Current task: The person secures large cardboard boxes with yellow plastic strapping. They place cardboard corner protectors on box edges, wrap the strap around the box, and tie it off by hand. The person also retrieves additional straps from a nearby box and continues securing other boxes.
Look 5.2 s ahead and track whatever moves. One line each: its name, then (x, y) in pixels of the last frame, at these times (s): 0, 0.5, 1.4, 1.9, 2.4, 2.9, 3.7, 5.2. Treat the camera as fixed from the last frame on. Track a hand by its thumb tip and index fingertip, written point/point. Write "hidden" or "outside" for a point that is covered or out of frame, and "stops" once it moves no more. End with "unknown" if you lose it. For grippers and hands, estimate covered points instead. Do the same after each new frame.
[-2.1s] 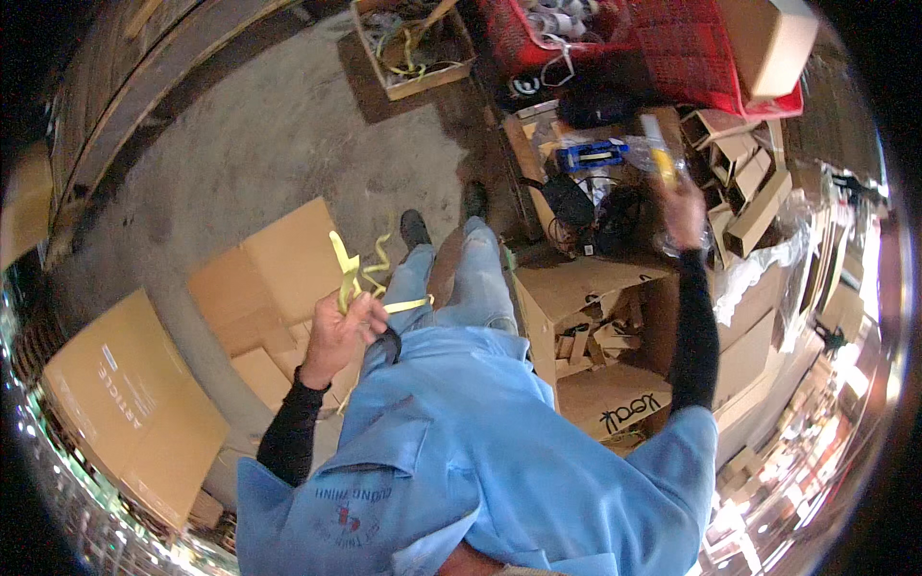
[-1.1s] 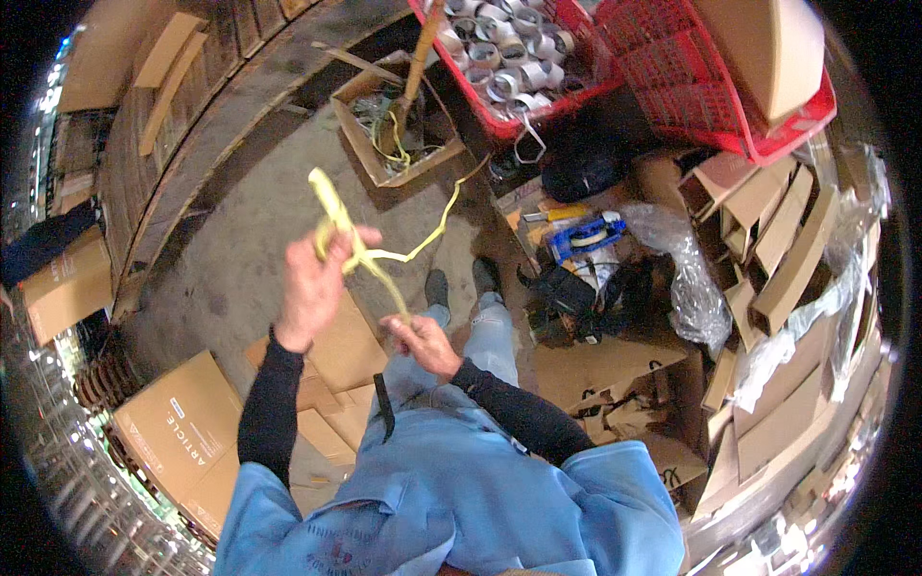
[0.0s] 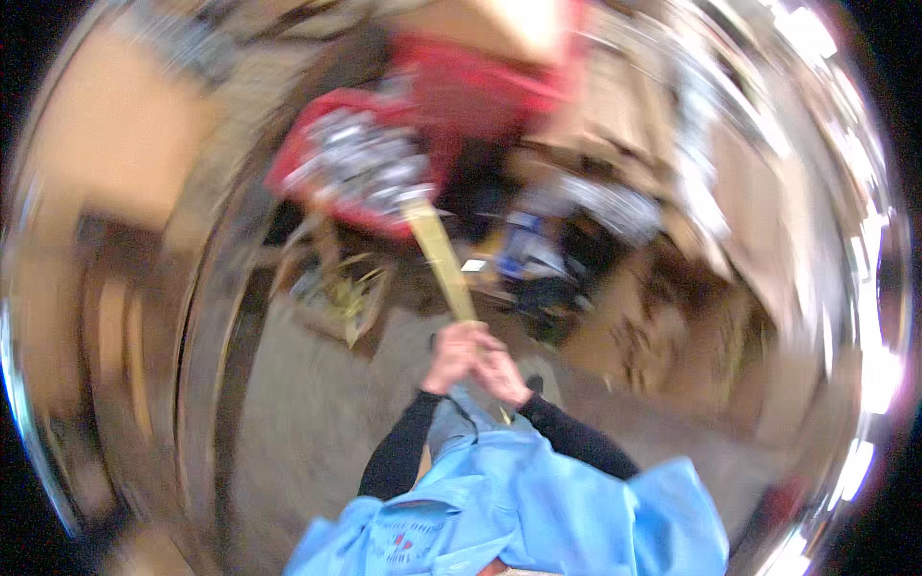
long yellow plastic strap: (449, 281) (654, 379) (777, 434) (781, 453) (798, 469) (732, 432) (796, 447) (797, 459)
tangled bundle of yellow straps: hidden hidden (804, 371) (804, 371) (804, 371) (804, 371) (793, 354) (819, 424)
left hand: (476, 338)/(488, 334) (703, 369)/(681, 380) (831, 345)/(823, 352) (812, 415)/(806, 407) (760, 447)/(758, 437) (720, 559)/(712, 562) (805, 470)/(796, 472) (815, 425)/(813, 416)
right hand: (468, 358)/(466, 364) (615, 410)/(602, 408) (742, 471)/(743, 468) (788, 464)/(790, 461) (819, 472)/(819, 470) (814, 381)/(813, 370) (782, 354)/(786, 341) (817, 422)/(822, 416)

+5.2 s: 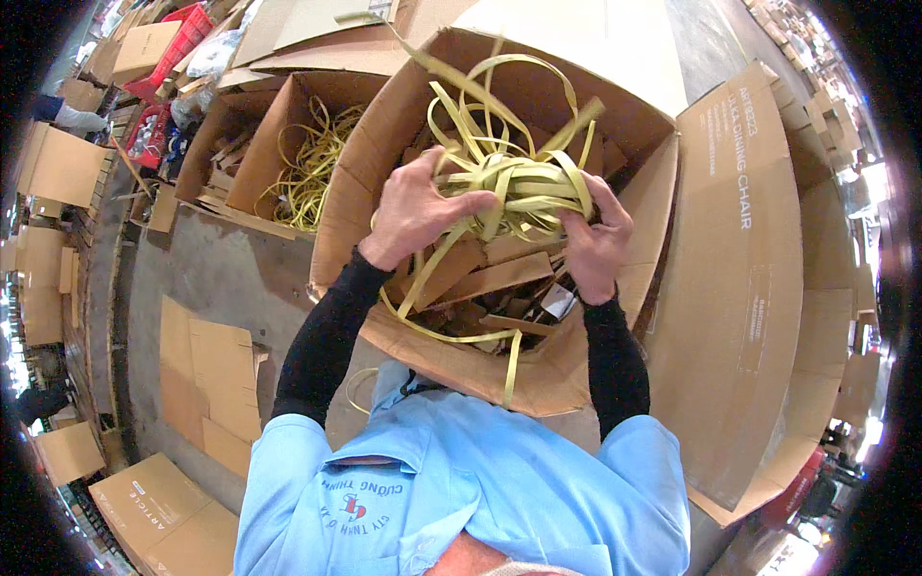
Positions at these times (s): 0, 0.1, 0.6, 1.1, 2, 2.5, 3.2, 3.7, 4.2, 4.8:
long yellow plastic strap: (454, 338) (460, 337) (506, 319) (529, 363) (469, 292) (549, 311) (314, 312) (346, 414) (399, 566) outside
tangled bundle of yellow straps: (511, 184) (516, 191) (460, 206) (461, 256) (511, 183) (524, 245) (512, 165) (514, 223) (514, 223) hidden
long knotted yellow plastic strap: hidden hidden hidden hidden (662, 128) (463, 124) (258, 303) (266, 556) (301, 554) outside
left hand: (486, 193)/(460, 165) (500, 207)/(475, 174) (455, 220)/(457, 211) (445, 223)/(447, 211) (427, 139)/(419, 120) (422, 129)/(425, 89) (192, 536)/(186, 531) outside outside outside
right hand: (563, 207)/(571, 174) (551, 217)/(562, 188) (608, 231)/(630, 165) (527, 241)/(514, 216) (710, 186)/(697, 191) (495, 30)/(472, 40) outside unknown

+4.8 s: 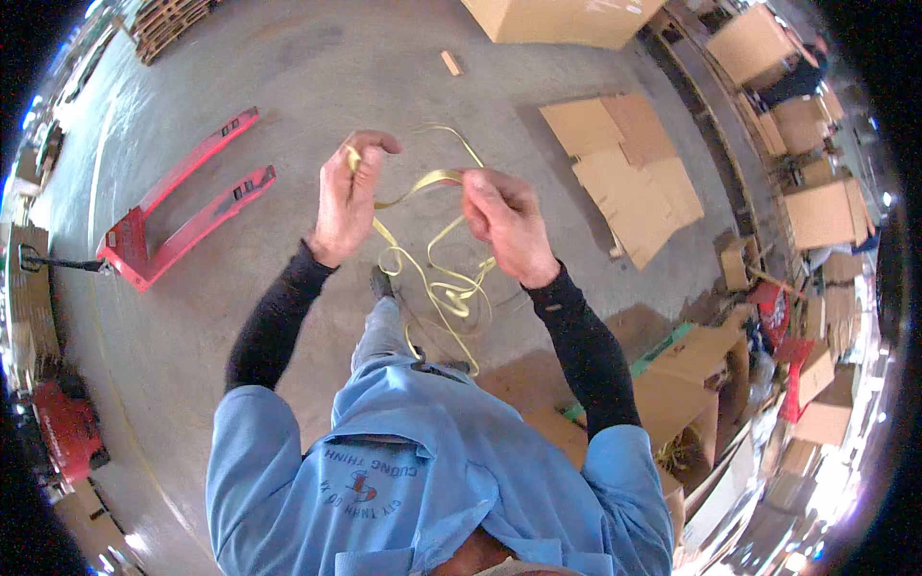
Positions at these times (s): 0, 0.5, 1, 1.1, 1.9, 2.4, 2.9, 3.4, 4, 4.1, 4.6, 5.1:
long yellow plastic strap: (401, 253) (350, 86) (344, 24) (351, 8) outside outside outside outside outside outside outside outside
long knotted yellow plastic strap: (432, 179) (363, 106) (382, 60) (382, 36) outside outside outside outside outside outside outside outside
left hand: (378, 150)/(385, 157) (316, 47)/(346, 49) (358, 13)/(353, 21) outside/(361, 6) outside outside outside outside outside outside outside outside
right hand: (468, 179)/(448, 187) (383, 104)/(377, 121) (374, 45)/(369, 48) (380, 26)/(373, 36) outside outside outside outside outside outside outside outside

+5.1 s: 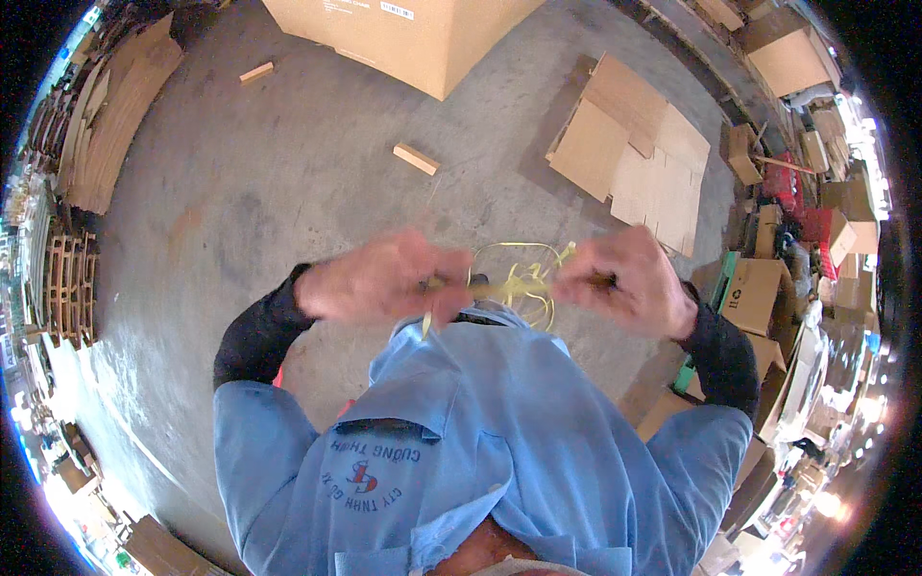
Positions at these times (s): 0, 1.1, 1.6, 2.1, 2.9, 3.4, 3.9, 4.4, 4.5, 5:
long yellow plastic strap: (497, 289) (268, 80) (217, 118) (175, 3) hidden hidden outside outside outside outside
long knotted yellow plastic strap: (533, 287) (467, 5) (295, 65) outside hidden outside outside outside outside outside
left hand: (462, 305)/(442, 299) (245, 119)/(238, 108) (81, 177)/(79, 183) outside unknown
right hand: (560, 291)/(566, 286) outside (782, 90)/(783, 71) outside unknown

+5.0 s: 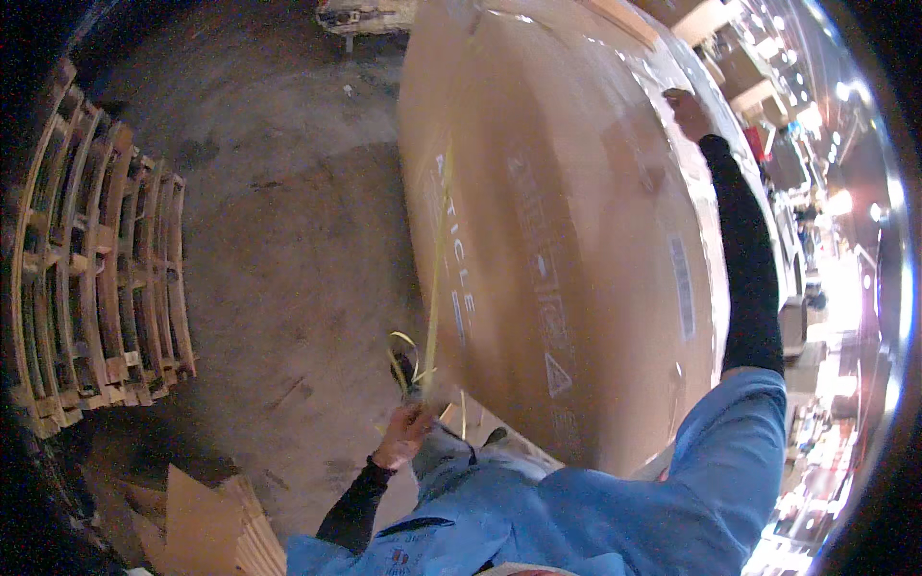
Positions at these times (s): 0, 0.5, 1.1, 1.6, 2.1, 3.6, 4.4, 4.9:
long yellow plastic strap: (434, 310) (540, 469) (632, 418) (709, 360) (743, 339) (735, 170) (737, 142) (731, 140)
long knotted yellow plastic strap: (647, 209) (729, 353) (761, 428) (812, 326) (802, 291) (747, 93) (686, 15) outside
left hand: (424, 408)/(427, 417) (506, 459)/(515, 461) (647, 391)/(639, 400) (715, 338)/(710, 343) (740, 322)/(739, 328) (716, 138)/(717, 143) (718, 133)/(712, 128) (711, 134)/(704, 128)
right hand: (665, 97)/(660, 92) (794, 304)/(792, 295) (803, 390)/(787, 382) (816, 332)/(813, 315) (812, 276)/(810, 271) (754, 68)/(753, 70) outside outside

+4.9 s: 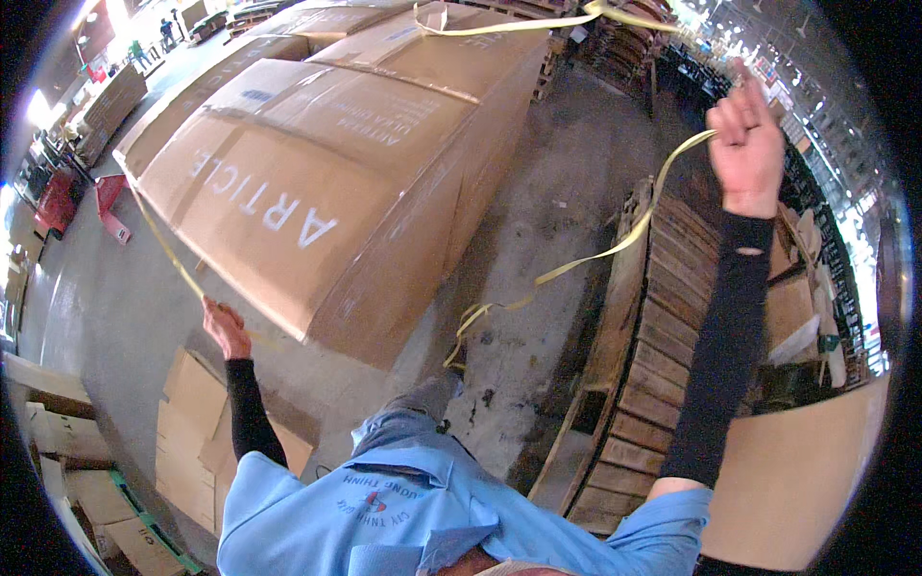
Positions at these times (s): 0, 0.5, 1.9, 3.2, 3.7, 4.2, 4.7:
long yellow plastic strap: (169, 252) hidden hidden hidden hidden (187, 261) (348, 408)
long knotted yellow plastic strap: (670, 161) (734, 119) (466, 31) (590, 99) (626, 159) (568, 213) (426, 290)
left hand: (202, 295)/(217, 304) (205, 313)/(224, 319) (148, 316)/(141, 337) (139, 275)/(145, 290) (138, 307)/(145, 314) (200, 302)/(210, 311) (418, 458)/(412, 468)
right hand: (755, 85)/(734, 63) (763, 36)/(757, 31) (473, 39)/(472, 35) (605, 139)/(603, 148) (640, 190)/(635, 195) (578, 339)/(571, 342) (381, 345)/(364, 353)

